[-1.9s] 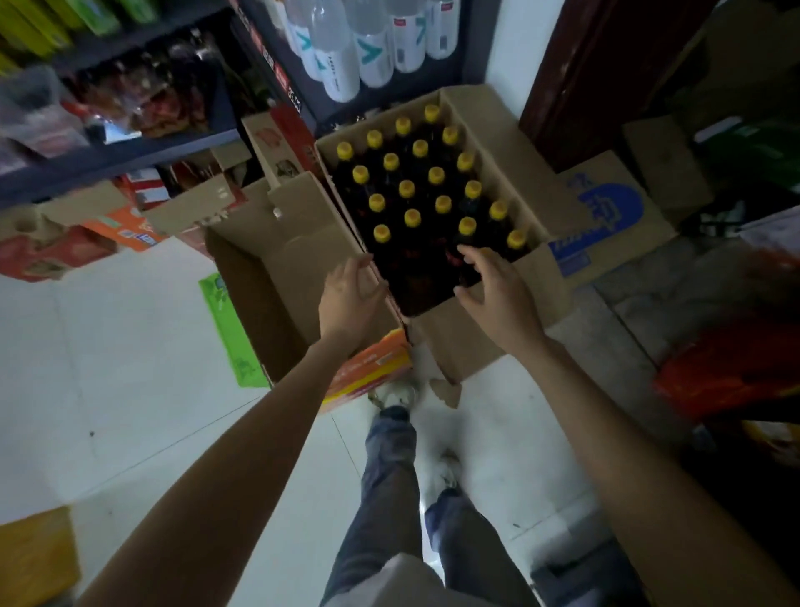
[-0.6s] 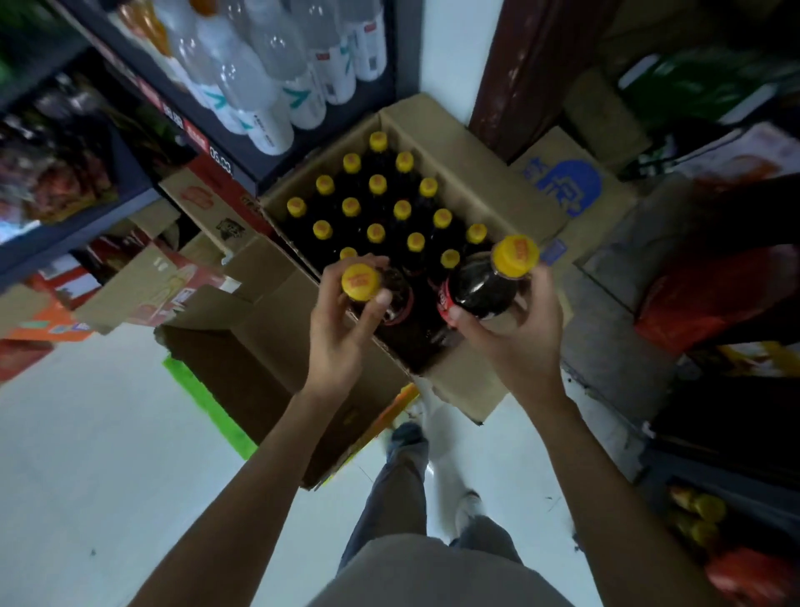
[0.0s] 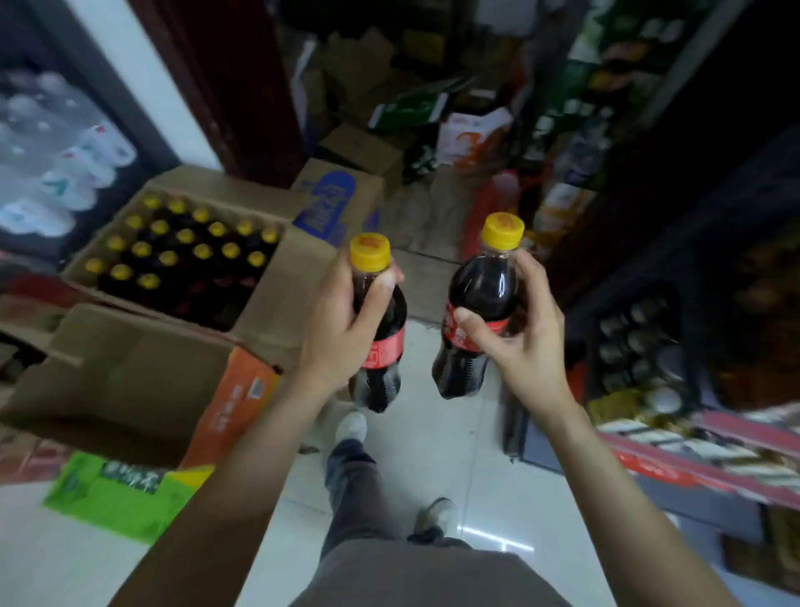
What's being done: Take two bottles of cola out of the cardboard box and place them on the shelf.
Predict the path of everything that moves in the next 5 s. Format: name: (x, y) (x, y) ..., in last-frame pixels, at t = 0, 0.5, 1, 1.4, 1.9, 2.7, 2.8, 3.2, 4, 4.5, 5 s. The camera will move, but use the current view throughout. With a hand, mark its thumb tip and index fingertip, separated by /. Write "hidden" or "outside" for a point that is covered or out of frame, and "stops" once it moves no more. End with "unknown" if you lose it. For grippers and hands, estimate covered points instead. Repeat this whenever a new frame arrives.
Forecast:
yellow-capped cola bottle: (376, 328) outside outside hidden hidden outside outside hidden hidden hidden hidden
yellow-capped cola bottle: (479, 313) outside hidden hidden hidden hidden hidden hidden hidden hidden hidden
left hand: (386, 266)/(391, 267) outside unknown
right hand: (460, 306)/(497, 248) outside unknown

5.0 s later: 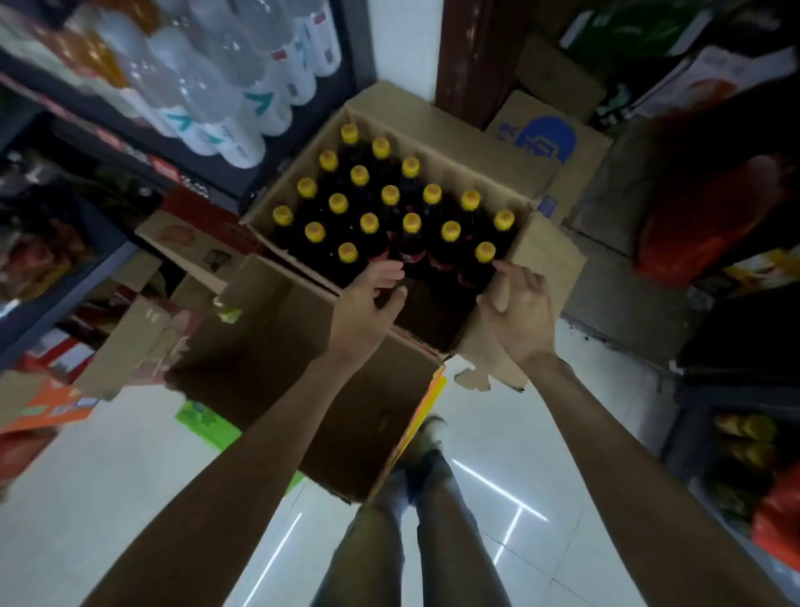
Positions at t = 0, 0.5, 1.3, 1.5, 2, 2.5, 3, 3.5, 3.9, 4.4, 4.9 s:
yellow-capped cola bottle: (445, 249) (445, 249) (430, 221) (451, 273) outside hidden hidden hidden hidden hidden hidden
yellow-capped cola bottle: (478, 268) (478, 268) (514, 260) (548, 332) outside hidden hidden hidden hidden hidden hidden
left hand: (401, 288)/(398, 267) (444, 252)/(434, 226) (438, 208)/(444, 180) (474, 232)/(482, 224) outside unknown
right hand: (482, 300)/(496, 269) (471, 264)/(490, 251) (525, 233)/(530, 224) (588, 291)/(579, 289) outside unknown

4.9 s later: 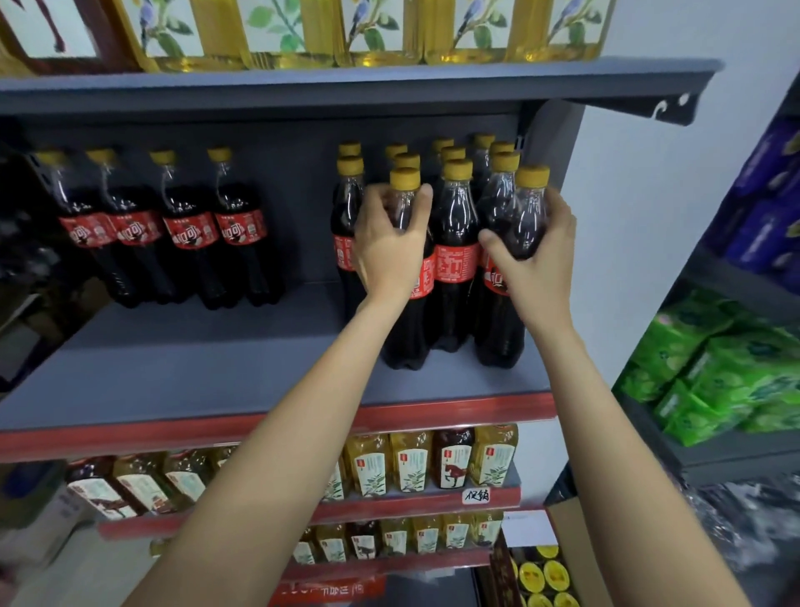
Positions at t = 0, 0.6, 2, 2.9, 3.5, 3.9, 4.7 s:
yellow-capped cola bottle: (408, 269) (329, 267) stops
yellow-capped cola bottle: (510, 269) (534, 273) stops
left hand: (424, 186)/(401, 192) (295, 305)/(299, 282) outside outside outside outside outside
right hand: (485, 231)/(538, 192) (397, 311)/(405, 285) outside outside outside outside outside

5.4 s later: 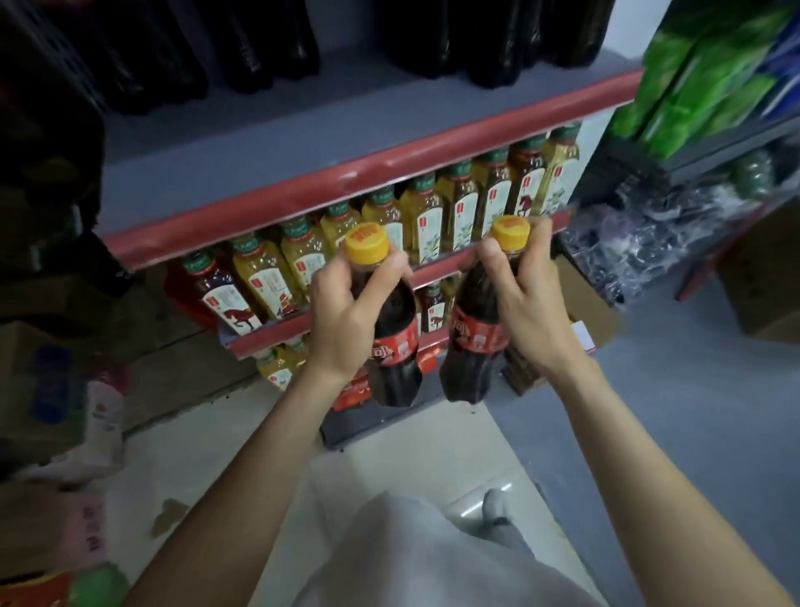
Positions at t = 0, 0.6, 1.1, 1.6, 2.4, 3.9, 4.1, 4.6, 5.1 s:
yellow-capped cola bottle: (388, 323) outside outside outside outside hidden hidden hidden hidden
yellow-capped cola bottle: (482, 319) outside outside outside outside hidden hidden hidden hidden
left hand: (400, 249)/(412, 260) outside outside outside outside outside outside outside outside
right hand: (483, 240)/(501, 242) outside outside outside outside outside outside outside outside

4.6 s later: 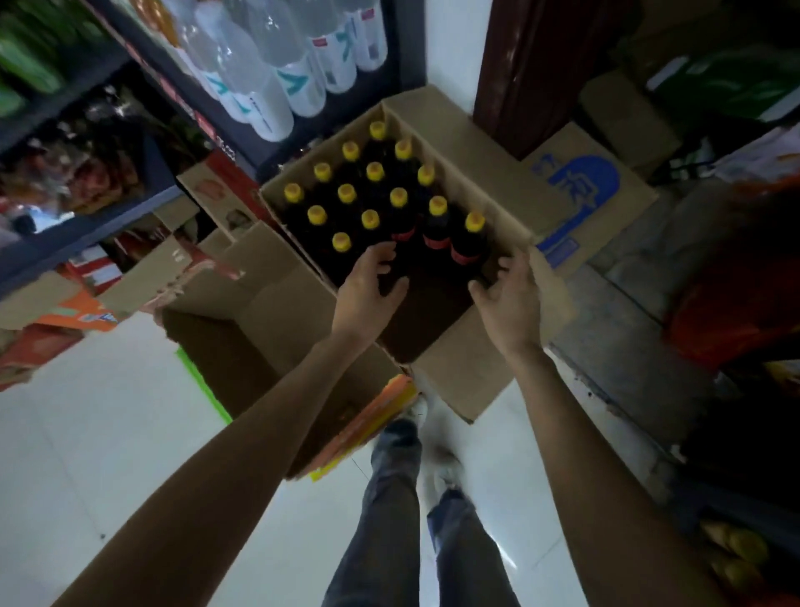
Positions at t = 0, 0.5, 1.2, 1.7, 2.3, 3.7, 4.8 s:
yellow-capped cola bottle: (436, 228) (436, 228) (431, 207) (656, 552) hidden hidden hidden
yellow-capped cola bottle: (469, 243) (469, 243) (513, 210) outside hidden hidden hidden
left hand: (404, 278)/(392, 246) (436, 246)/(428, 205) (453, 216)/(436, 170) (729, 590)/(760, 496) unknown
right hand: (470, 283)/(506, 246) (448, 254)/(487, 231) (479, 217)/(543, 203) outside unknown

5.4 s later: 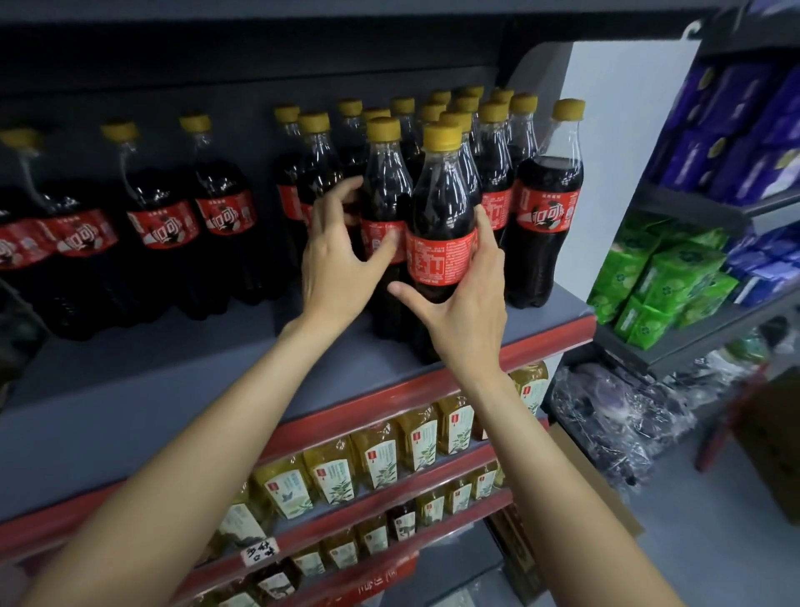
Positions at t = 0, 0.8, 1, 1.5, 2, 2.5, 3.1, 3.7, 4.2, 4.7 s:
left hand: (393, 229)/(357, 178) (165, 484)/(168, 461) outside outside outside outside outside outside outside outside
right hand: (389, 278)/(484, 207) (251, 481)/(248, 448) outside/(85, 583) outside outside outside outside outside outside outside

